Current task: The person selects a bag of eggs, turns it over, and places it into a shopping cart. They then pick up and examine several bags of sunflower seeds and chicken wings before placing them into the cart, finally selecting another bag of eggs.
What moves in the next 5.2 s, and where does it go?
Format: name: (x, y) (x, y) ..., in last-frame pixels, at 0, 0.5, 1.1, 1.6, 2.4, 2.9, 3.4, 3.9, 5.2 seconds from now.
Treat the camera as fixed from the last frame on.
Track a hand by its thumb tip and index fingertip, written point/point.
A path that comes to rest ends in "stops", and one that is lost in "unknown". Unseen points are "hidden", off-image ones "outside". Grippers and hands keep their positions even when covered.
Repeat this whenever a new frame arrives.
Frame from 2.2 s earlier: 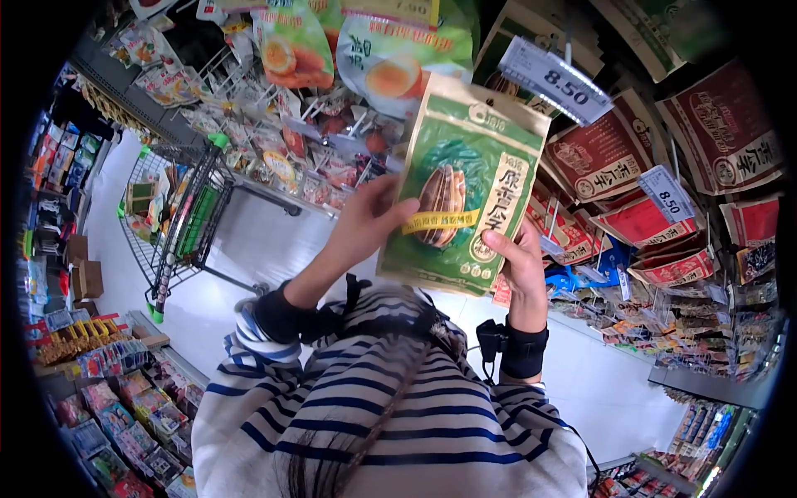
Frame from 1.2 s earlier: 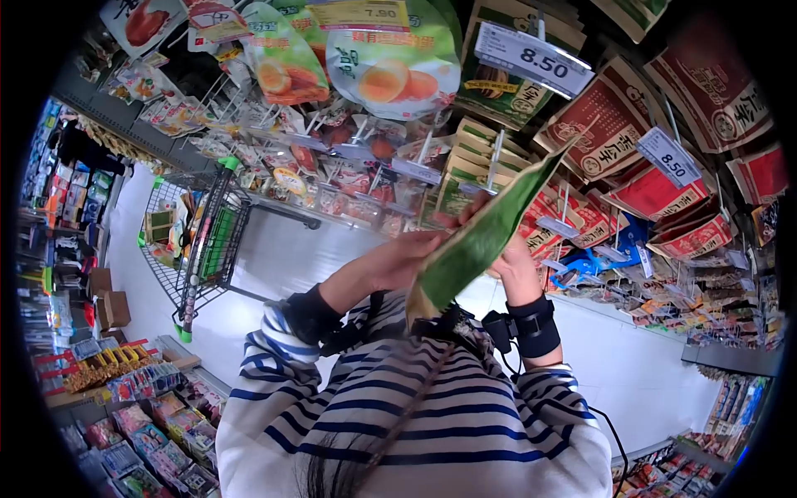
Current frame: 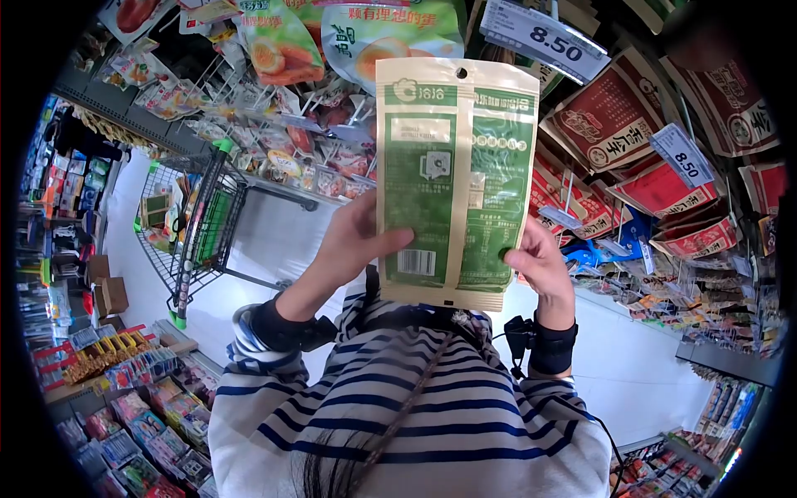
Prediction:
stack of green sunflower seed bags: (455, 183) (459, 184) (466, 174) (473, 173) (462, 174) (466, 172) (466, 173) (474, 185) (444, 173)
left hand: (408, 235)/(408, 198) (414, 232)/(415, 192) (428, 251)/(428, 203) (430, 253)/(431, 201) (421, 237)/(420, 197) (424, 244)/(420, 199) (426, 245)/(420, 199) (409, 269)/(410, 231) (387, 238)/(377, 190)
right hand: (507, 258)/(492, 208) (506, 252)/(494, 209) (512, 245)/(499, 205) (515, 245)/(503, 204) (527, 219)/(545, 177) (479, 234)/(479, 185) (480, 225)/(481, 183) (432, 305)/(428, 241) (494, 240)/(493, 189)

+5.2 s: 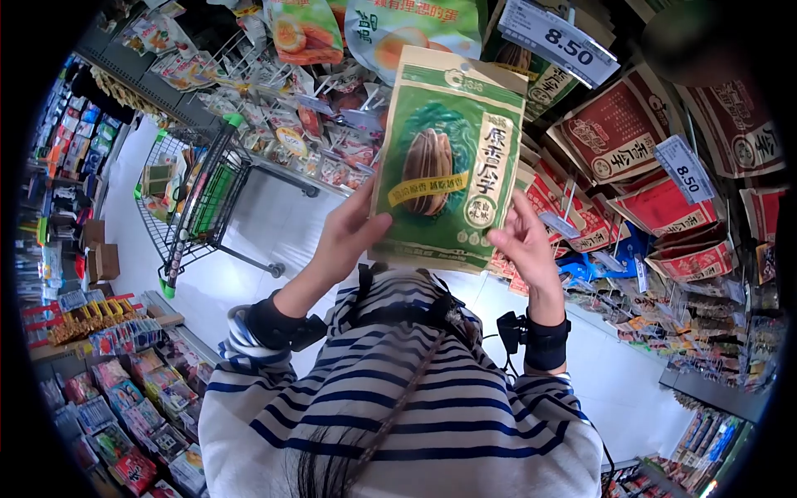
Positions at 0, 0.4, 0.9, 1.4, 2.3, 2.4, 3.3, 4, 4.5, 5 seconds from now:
stack of green sunflower seed bags: (448, 162) (451, 168) (434, 184) (357, 213) (202, 290) (195, 292) (165, 228) (137, 189) (164, 179) (169, 195)
left hand: (386, 219)/(381, 172) (399, 229)/(389, 185) (392, 272)/(378, 228) (322, 321)/(302, 279) (186, 380)/(175, 352) (181, 380)/(170, 353) (136, 276)/(130, 260) (123, 200)/(122, 198) (153, 199)/(151, 185) (157, 210)/(154, 201)
right hand: (492, 232)/(495, 183) (498, 251)/(498, 198) (484, 264)/(480, 215) (408, 289)/(392, 240) (208, 361)/(204, 321) (200, 360)/(196, 320) (160, 239)/(160, 224) (160, 178)/(164, 177) (170, 175)/(172, 177) (165, 181)/(168, 183)

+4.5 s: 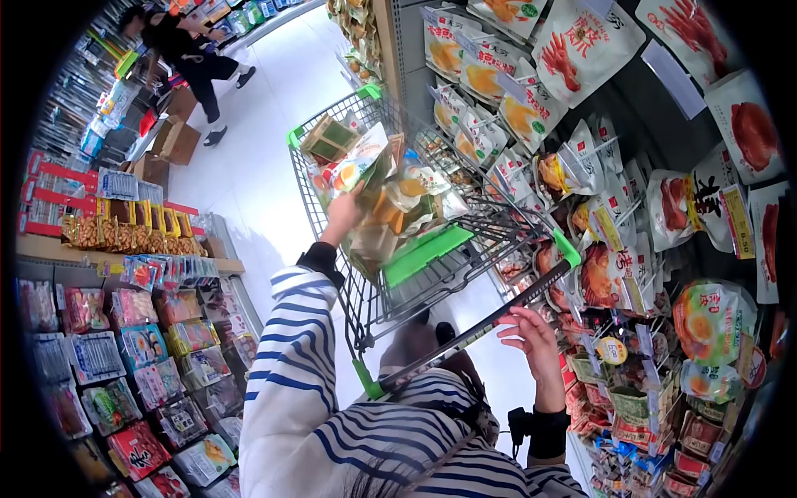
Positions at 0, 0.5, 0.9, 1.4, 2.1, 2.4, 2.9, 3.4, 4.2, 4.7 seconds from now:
stack of green sunflower seed bags: (374, 178) (358, 193) (364, 199) (369, 211) stops
green sunflower seed bag: (712, 401) (712, 401) (712, 401) (712, 401) (712, 401) (712, 401) (712, 401) (708, 410) (699, 412) (698, 413)
left hand: (357, 207)/(362, 182) (343, 214)/(340, 194) (355, 195)/(339, 176) (491, 179)/(481, 134) (599, 484)/(614, 476) (620, 474)/(633, 466) (693, 435)/(707, 418) (700, 422)/(715, 401) (696, 430)/(707, 413) (696, 428)/(706, 411)
right hand: (526, 320)/(514, 311) (518, 327)/(506, 318) (523, 347)/(511, 335) (569, 418)/(563, 402) outside/(587, 493) (623, 482)/(625, 477) (719, 431)/(724, 426) (719, 431)/(724, 423) (735, 408)/(737, 400) (729, 429)/(727, 421)

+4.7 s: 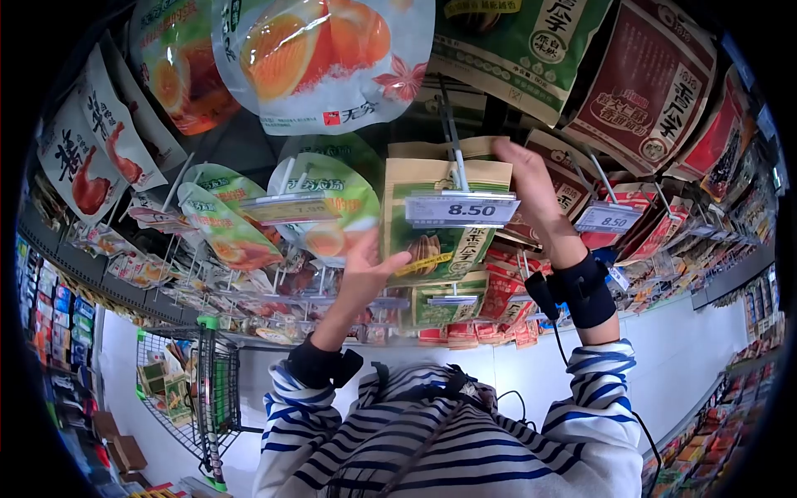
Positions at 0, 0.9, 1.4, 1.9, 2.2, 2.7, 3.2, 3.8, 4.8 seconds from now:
green sunflower seed bag: (445, 224) (438, 225) (437, 224) (436, 223) (434, 222) (427, 220) (429, 219) (429, 218) (435, 222)
right hand: (498, 144)/(481, 152) (480, 126)/(470, 119) (493, 107)/(489, 97) (483, 114)/(473, 103) (491, 117)/(477, 113) (490, 97)/(480, 96) (480, 94)/(471, 93) (479, 90)/(468, 91) (487, 91)/(476, 92)

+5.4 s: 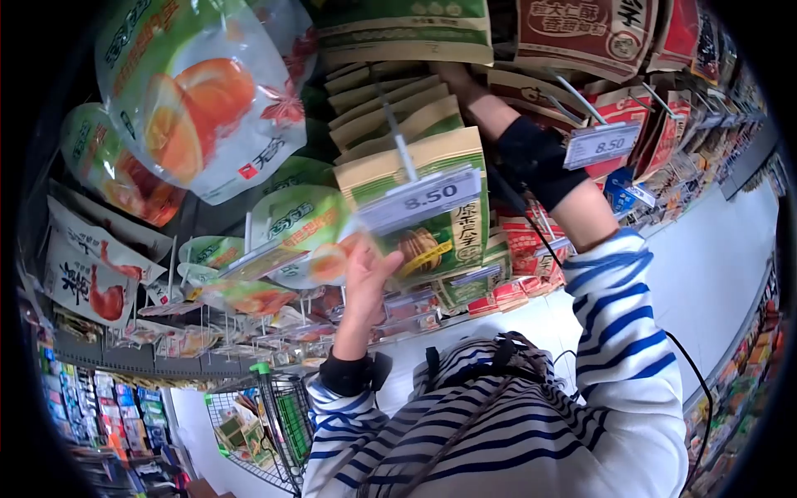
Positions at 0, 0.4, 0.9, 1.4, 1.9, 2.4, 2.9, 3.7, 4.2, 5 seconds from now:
dark red sunflower seed bag: (536, 110) (536, 110) (536, 110) (536, 110) (536, 110) (561, 131) (568, 152) (582, 174) (550, 175) (545, 176)
right hand: (411, 47)/(402, 55) (414, 50)/(403, 58) (413, 49)/(402, 59) (488, 96)/(464, 94) (602, 182)/(585, 163) (619, 158)/(599, 129) (626, 145)/(599, 117) (576, 87)/(567, 70) (577, 81)/(556, 79) (589, 71)/(565, 78)

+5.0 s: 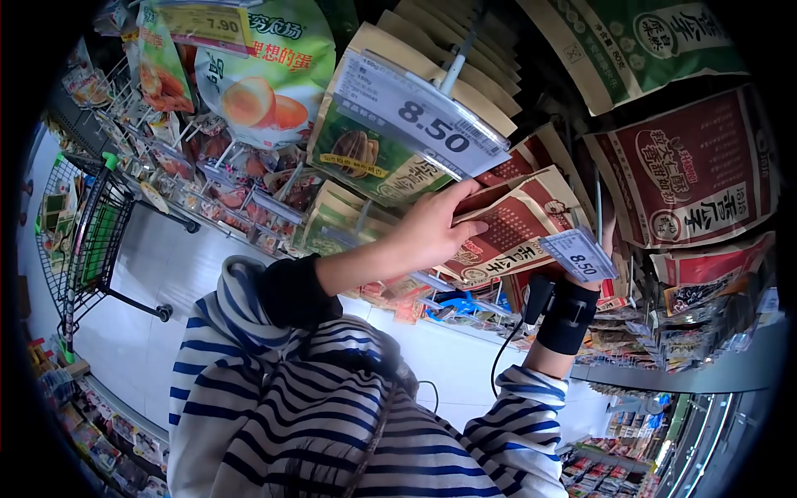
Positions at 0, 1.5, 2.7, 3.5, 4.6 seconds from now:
dark red sunflower seed bag: (513, 230) (512, 232) (512, 235) (518, 225) (497, 212)
left hand: (485, 225)/(484, 201) (482, 226)/(483, 198) (481, 227)/(479, 201) (484, 225)/(486, 195) (455, 234)/(446, 202)
right hand: (612, 208)/(590, 190) (616, 216)/(597, 198) (617, 213)/(599, 197) (605, 201)/(597, 191) (543, 319)/(542, 310)

